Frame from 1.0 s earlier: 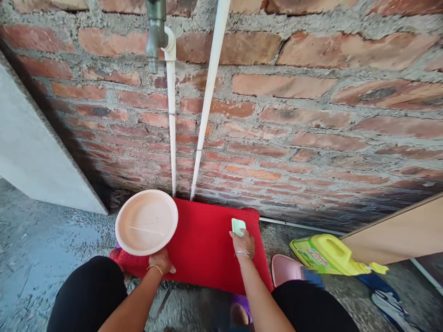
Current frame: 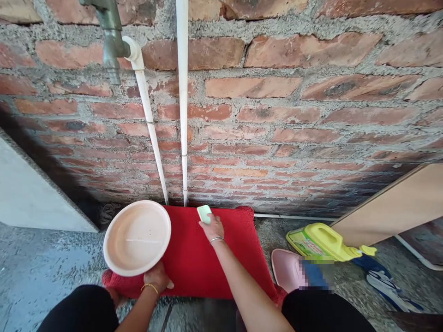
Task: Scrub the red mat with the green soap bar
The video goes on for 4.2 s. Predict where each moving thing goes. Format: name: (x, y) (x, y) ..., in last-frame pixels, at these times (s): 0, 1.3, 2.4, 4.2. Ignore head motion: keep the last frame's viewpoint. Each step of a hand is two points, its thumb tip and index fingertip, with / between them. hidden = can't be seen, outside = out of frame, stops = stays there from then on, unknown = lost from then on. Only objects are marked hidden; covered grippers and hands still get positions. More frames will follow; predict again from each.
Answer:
green soap bar: hidden (241, 223) (205, 297) (222, 233)

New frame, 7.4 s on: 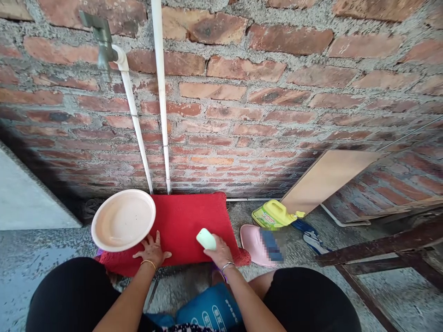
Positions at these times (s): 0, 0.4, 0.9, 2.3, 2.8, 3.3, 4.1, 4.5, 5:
green soap bar: (206, 240) (228, 238) (232, 234) (206, 226) (177, 245) (215, 228) (194, 241) (202, 240) (189, 245)
right hand: (208, 250)/(211, 235) (223, 244)/(232, 239) (223, 238)/(230, 236) (205, 235)/(212, 225) (181, 253)/(182, 233) (203, 238)/(211, 228) (195, 253)/(198, 237) (202, 251)/(206, 237) (193, 256)/(195, 238)

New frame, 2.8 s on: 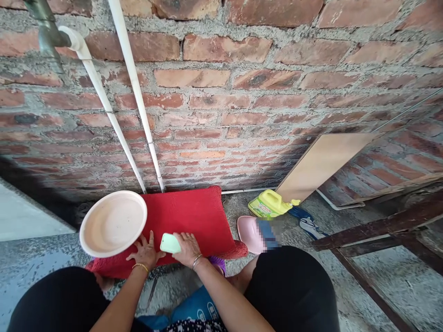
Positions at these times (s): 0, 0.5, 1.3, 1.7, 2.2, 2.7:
green soap bar: (171, 243) (209, 223) (189, 238) (196, 236) (183, 242) (204, 228)
right hand: (175, 252)/(175, 231) (198, 234)/(205, 223) (190, 250)/(192, 233) (197, 247)/(200, 233) (188, 253)/(189, 235) (196, 237)/(203, 227)

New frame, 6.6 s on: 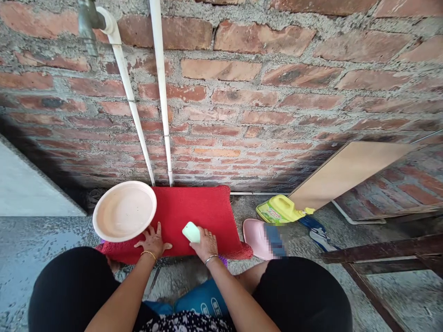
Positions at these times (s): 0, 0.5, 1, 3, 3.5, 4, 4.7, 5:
green soap bar: (192, 232) (205, 224) (171, 219) (207, 206) (177, 220) (221, 218) (209, 221) (208, 223)
left hand: (167, 242)/(159, 222) (166, 245)/(158, 223) (155, 242)/(150, 227) (159, 253)/(154, 225) (159, 251)/(153, 225) (161, 254)/(153, 225) stops
right hand: (201, 235)/(205, 230) (200, 230)/(207, 225) (170, 230)/(177, 217) (202, 211)/(208, 206) (177, 231)/(182, 217) (214, 221)/(221, 218) (206, 228)/(212, 221) (204, 230)/(210, 222)

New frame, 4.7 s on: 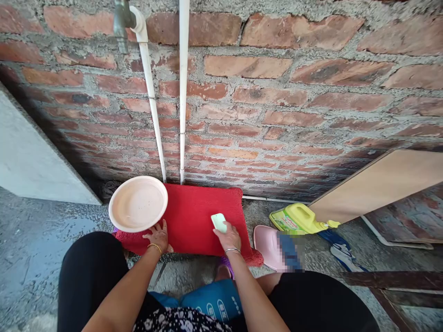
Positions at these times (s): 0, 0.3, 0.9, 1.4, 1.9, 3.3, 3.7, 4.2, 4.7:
green soap bar: (219, 222) (218, 224) (220, 228) (181, 234) (222, 228) (182, 233) (219, 226) (189, 226) (212, 220)
right hand: (216, 230)/(222, 223) (214, 231)/(221, 224) (215, 234)/(222, 227) (184, 245)/(186, 231) (217, 233)/(224, 228) (182, 245)/(185, 231) (213, 233)/(218, 227) (189, 235)/(192, 225) (207, 226)/(213, 222)

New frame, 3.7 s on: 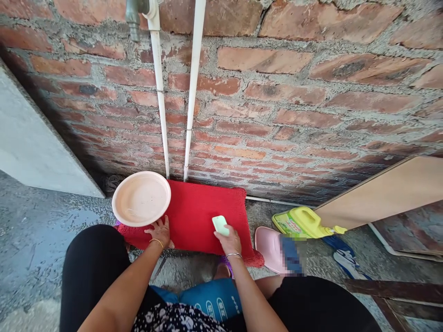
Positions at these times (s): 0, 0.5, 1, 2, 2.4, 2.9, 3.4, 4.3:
green soap bar: (221, 225) (191, 223) (215, 219) (210, 215) (219, 216) (188, 213) (218, 212) (221, 212)
right hand: (214, 231)/(220, 226) (191, 232)/(194, 223) (209, 225)/(215, 221) (205, 223)/(211, 216) (212, 220)/(219, 217) (188, 224)/(192, 214) (212, 217)/(219, 215) (215, 216)/(222, 214)

